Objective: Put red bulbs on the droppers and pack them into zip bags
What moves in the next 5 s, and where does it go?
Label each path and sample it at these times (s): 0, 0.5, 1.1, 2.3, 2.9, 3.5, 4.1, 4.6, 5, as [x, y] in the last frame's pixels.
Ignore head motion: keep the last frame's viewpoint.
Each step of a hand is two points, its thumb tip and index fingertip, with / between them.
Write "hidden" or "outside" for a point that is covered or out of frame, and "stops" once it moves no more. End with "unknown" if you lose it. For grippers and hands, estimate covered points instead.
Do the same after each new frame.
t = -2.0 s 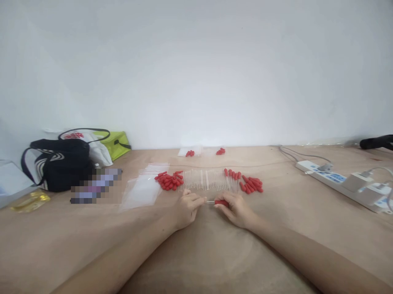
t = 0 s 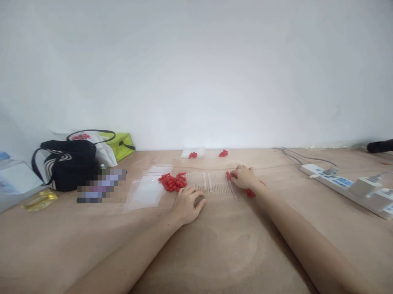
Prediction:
clear glass dropper tube: hidden hidden hidden hidden [211, 213] [206, 200] [209, 203] [210, 208] [209, 211]
red rubber bulb: hidden hidden hidden [255, 189] [261, 185] [220, 194] [221, 203] [223, 209] [221, 212]
left hand: [203, 201]/[204, 199] [203, 200]/[203, 197] [226, 187]/[230, 188] [233, 203]/[231, 205] [207, 217]/[204, 213] [201, 201]/[202, 205] [205, 204]/[210, 205] [204, 209]/[211, 209] [203, 211]/[212, 213]
right hand: [232, 177]/[231, 178] [231, 174]/[235, 179] [254, 186]/[255, 191] [251, 194]/[256, 194] [255, 188]/[257, 186] [220, 199]/[217, 196] [219, 206]/[215, 205] [218, 212]/[216, 212] [214, 216]/[215, 215]

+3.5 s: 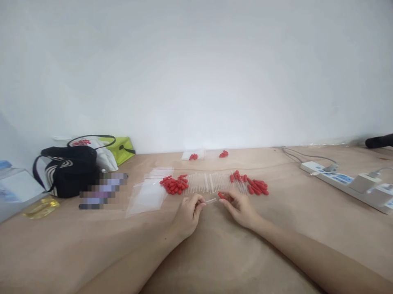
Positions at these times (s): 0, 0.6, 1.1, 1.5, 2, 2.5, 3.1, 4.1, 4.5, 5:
clear glass dropper tube: [208, 202] [212, 204] [212, 209] [212, 213] [225, 185] [240, 186] hidden hidden hidden hidden
red rubber bulb: [222, 195] [224, 204] [226, 210] [223, 213] [241, 170] [236, 174] hidden hidden hidden hidden
left hand: [203, 203]/[205, 206] [207, 205]/[212, 206] [207, 210]/[214, 211] [206, 212]/[214, 214] [208, 205]/[210, 191] [209, 211]/[211, 204] [209, 212]/[211, 209] [207, 199]/[209, 190] [204, 200]/[211, 198] [206, 202]/[210, 204]
right hand: [222, 200]/[219, 197] [222, 207]/[217, 206] [221, 213]/[219, 213] [217, 217]/[218, 217] [236, 173]/[234, 168] [238, 172]/[238, 168] [229, 173]/[234, 175] [216, 184]/[220, 185] [234, 188]/[235, 188] [248, 179]/[250, 182]

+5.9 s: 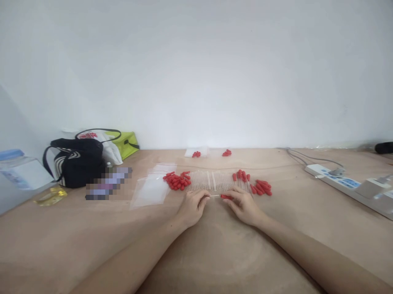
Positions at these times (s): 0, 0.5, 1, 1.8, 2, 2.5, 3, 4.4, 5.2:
clear glass dropper tube: [212, 196] [214, 200] [215, 206] [232, 187] [242, 181] hidden hidden hidden hidden
red rubber bulb: [225, 197] [226, 200] [227, 206] [240, 169] [241, 165] [238, 170] hidden hidden hidden
red rubber bulb: hidden hidden hidden hidden hidden hidden hidden [260, 182] [228, 198]
left hand: [208, 198]/[211, 200] [211, 201]/[215, 203] [212, 206]/[216, 207] [214, 201]/[216, 190] [213, 202]/[215, 191] [211, 204]/[213, 199] [211, 203]/[212, 204] [203, 211]/[203, 211] [210, 199]/[210, 202]
right hand: [226, 201]/[220, 198] [225, 204]/[221, 203] [225, 210]/[222, 210] [236, 173]/[235, 170] [239, 164]/[238, 161] [235, 171]/[236, 168] [232, 174]/[233, 177] [261, 185]/[263, 186] [233, 200]/[227, 197]

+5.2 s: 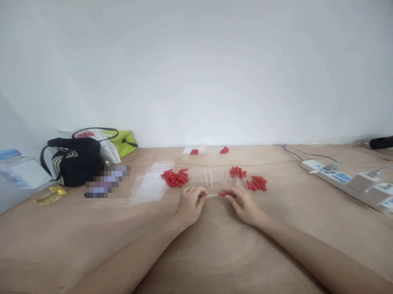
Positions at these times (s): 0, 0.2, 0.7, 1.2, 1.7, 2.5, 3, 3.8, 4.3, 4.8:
clear glass dropper tube: [210, 196] [211, 197] [213, 199] [213, 202] [216, 198] [243, 180] hidden hidden hidden hidden
red rubber bulb: [224, 194] [224, 196] [224, 199] [225, 202] [228, 190] [243, 169] hidden hidden hidden hidden
clear glass dropper tube: hidden hidden hidden hidden hidden hidden hidden hidden [221, 172] [204, 191]
red rubber bulb: hidden hidden hidden hidden hidden hidden [258, 177] [256, 176] [255, 171] [221, 188]
left hand: [206, 196]/[207, 198] [208, 197]/[210, 198] [210, 201]/[214, 202] [211, 203]/[216, 204] [214, 201]/[217, 200] [210, 205]/[211, 202] [222, 181]/[221, 181] [231, 173]/[222, 173] [220, 175]/[218, 176] [195, 193]/[200, 193]
right hand: [229, 196]/[223, 193] [227, 199]/[219, 197] [224, 201]/[222, 203] [222, 205]/[221, 206] [220, 196]/[218, 193] [239, 167]/[243, 164] [259, 176]/[263, 178] [258, 176]/[258, 180] [257, 173]/[253, 172] [222, 192]/[220, 191]

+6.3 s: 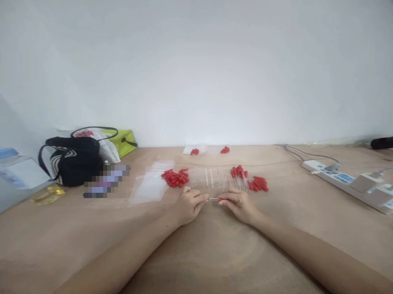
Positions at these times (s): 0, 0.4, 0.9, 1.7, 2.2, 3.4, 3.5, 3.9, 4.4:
red rubber bulb: [221, 199] [222, 201] [222, 195] [222, 200] [224, 189] hidden hidden hidden hidden
red rubber bulb: hidden hidden hidden hidden hidden hidden hidden [259, 178] [258, 168]
left hand: [206, 200]/[209, 200] [205, 200]/[208, 202] [208, 195]/[210, 193] [209, 199]/[211, 202] [212, 197]/[214, 196] [217, 189]/[218, 189] [223, 184]/[223, 185] [233, 182]/[227, 179] [227, 180]/[225, 179]
right hand: [221, 202]/[217, 203] [221, 204]/[217, 205] [218, 198]/[215, 194] [216, 203]/[217, 202] [216, 193]/[216, 190] [258, 173]/[259, 175] [261, 176]/[262, 178] [258, 178]/[259, 181] [260, 171]/[261, 169]

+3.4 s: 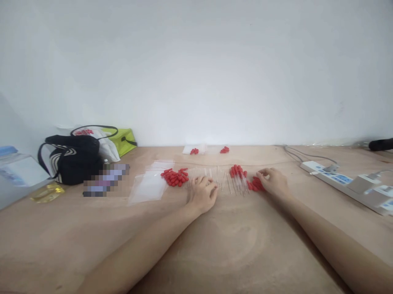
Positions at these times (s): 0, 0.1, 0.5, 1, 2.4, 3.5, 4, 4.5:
clear glass dropper tube: hidden hidden hidden hidden [208, 189] [209, 196] [208, 194] [240, 173]
red rubber bulb: hidden hidden [258, 178] [257, 169] [220, 189] [220, 197] [219, 194] [245, 156]
left hand: [216, 189]/[217, 189] [222, 184]/[222, 185] [232, 182]/[226, 179] [226, 180]/[224, 179] [202, 190]/[208, 190] [205, 197]/[212, 198] [207, 196]/[212, 195] [207, 194]/[210, 188]
right hand: [258, 174]/[258, 175] [260, 176]/[261, 179] [257, 178]/[258, 181] [260, 171]/[260, 169] [221, 191]/[220, 191] [217, 199]/[215, 199] [214, 197]/[212, 195] [239, 155]/[239, 152]

